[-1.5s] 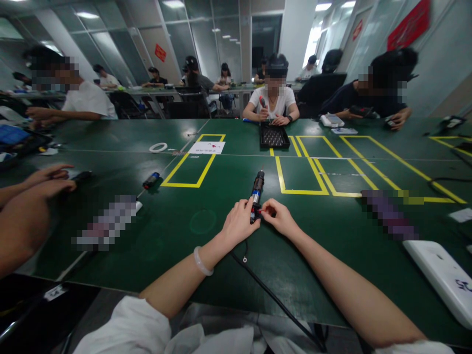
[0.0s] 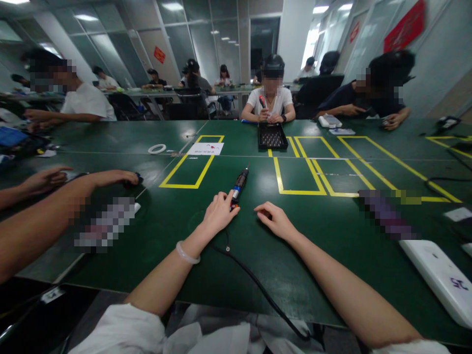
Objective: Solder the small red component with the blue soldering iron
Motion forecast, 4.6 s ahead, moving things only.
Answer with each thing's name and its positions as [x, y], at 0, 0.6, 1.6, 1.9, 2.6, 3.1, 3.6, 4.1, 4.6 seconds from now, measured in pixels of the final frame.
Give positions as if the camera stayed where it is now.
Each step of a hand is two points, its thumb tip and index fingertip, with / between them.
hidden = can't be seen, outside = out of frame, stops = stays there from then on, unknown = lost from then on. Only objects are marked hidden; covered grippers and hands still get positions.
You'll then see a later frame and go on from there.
blue and black corded soldering iron: [237, 190] [178, 183] [167, 183] stops
left hand: [238, 208]/[234, 193] [180, 197]/[173, 188] [169, 196]/[162, 194] [167, 195]/[161, 194] [254, 217]/[260, 207] [252, 213]/[254, 215] [254, 217]/[252, 213] [254, 217]/[252, 215] [201, 189]/[195, 182]

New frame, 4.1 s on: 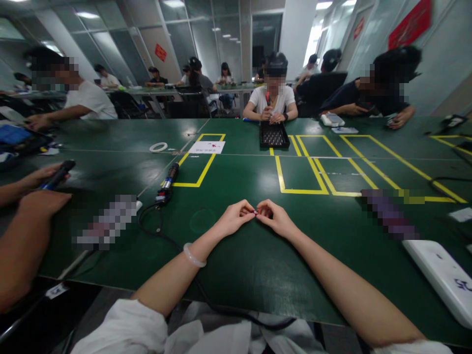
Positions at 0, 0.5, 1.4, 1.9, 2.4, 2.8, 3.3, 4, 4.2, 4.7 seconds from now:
blue and black corded soldering iron: [169, 181] [169, 181] [187, 182] [242, 190] [254, 195] [255, 194] [254, 192] [195, 180] [181, 178] [175, 179]
left hand: [256, 216]/[254, 214] [202, 187]/[197, 180] [195, 198]/[186, 190] [243, 213]/[241, 194] [251, 221]/[253, 198] [255, 219]/[253, 199] [253, 214]/[251, 195] [197, 194]/[190, 184] [182, 192]/[174, 184] [176, 192]/[169, 185]

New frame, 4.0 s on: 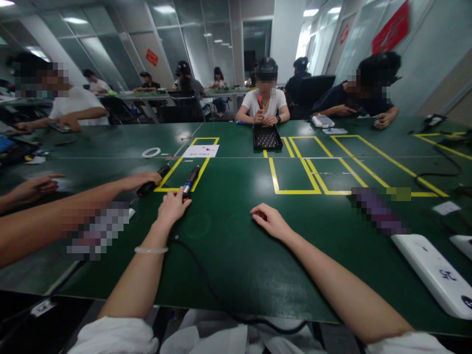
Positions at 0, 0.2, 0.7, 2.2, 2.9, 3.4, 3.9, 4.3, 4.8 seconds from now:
blue and black corded soldering iron: [188, 185] [174, 184] [167, 185] stops
left hand: [190, 199]/[183, 189] [176, 197]/[168, 190] [170, 198]/[162, 191] [253, 216]/[252, 219] [253, 217]/[250, 214] stops

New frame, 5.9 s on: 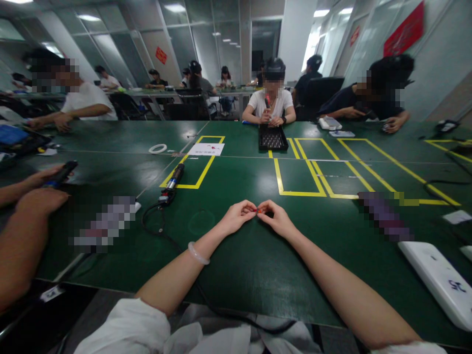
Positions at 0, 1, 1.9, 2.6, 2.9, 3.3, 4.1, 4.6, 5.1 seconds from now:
blue and black corded soldering iron: [173, 183] [173, 183] [173, 183] [173, 183] [171, 183] [176, 182] [254, 194] stops
left hand: [256, 214]/[256, 211] [255, 216]/[255, 212] [257, 217]/[256, 211] [222, 193]/[221, 187] [177, 197]/[167, 192] [182, 200]/[172, 191] [254, 219]/[251, 199] [255, 220]/[253, 200] [255, 215]/[252, 197]

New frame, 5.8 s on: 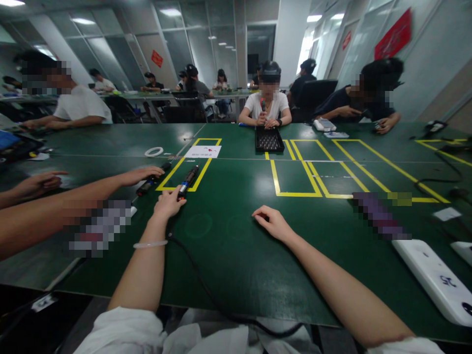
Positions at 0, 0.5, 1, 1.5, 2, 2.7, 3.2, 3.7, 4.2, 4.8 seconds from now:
blue and black corded soldering iron: [185, 185] [165, 185] [164, 187] [164, 187] [164, 187] [164, 187] [164, 187] [167, 186] [203, 188] [252, 198]
left hand: [185, 199]/[180, 187] [167, 199]/[159, 193] [212, 193]/[214, 192] [251, 212]/[254, 212] [253, 218]/[252, 215] [252, 219]/[252, 215] [194, 190]/[190, 185] [174, 203]/[165, 194] [211, 204]/[204, 191] [254, 224]/[253, 203]

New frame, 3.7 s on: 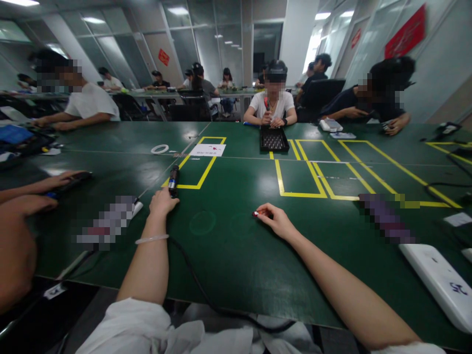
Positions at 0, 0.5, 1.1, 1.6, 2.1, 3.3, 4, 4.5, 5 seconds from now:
blue and black corded soldering iron: [173, 183] [208, 186] [257, 197] [256, 196] [255, 196] [171, 181] stops
left hand: [179, 199]/[170, 190] [215, 202]/[208, 189] [257, 223]/[257, 201] [256, 222]/[256, 202] [257, 215]/[254, 199] [174, 194]/[169, 186] [198, 184]/[199, 181] [257, 216]/[260, 210] [257, 217]/[256, 214]

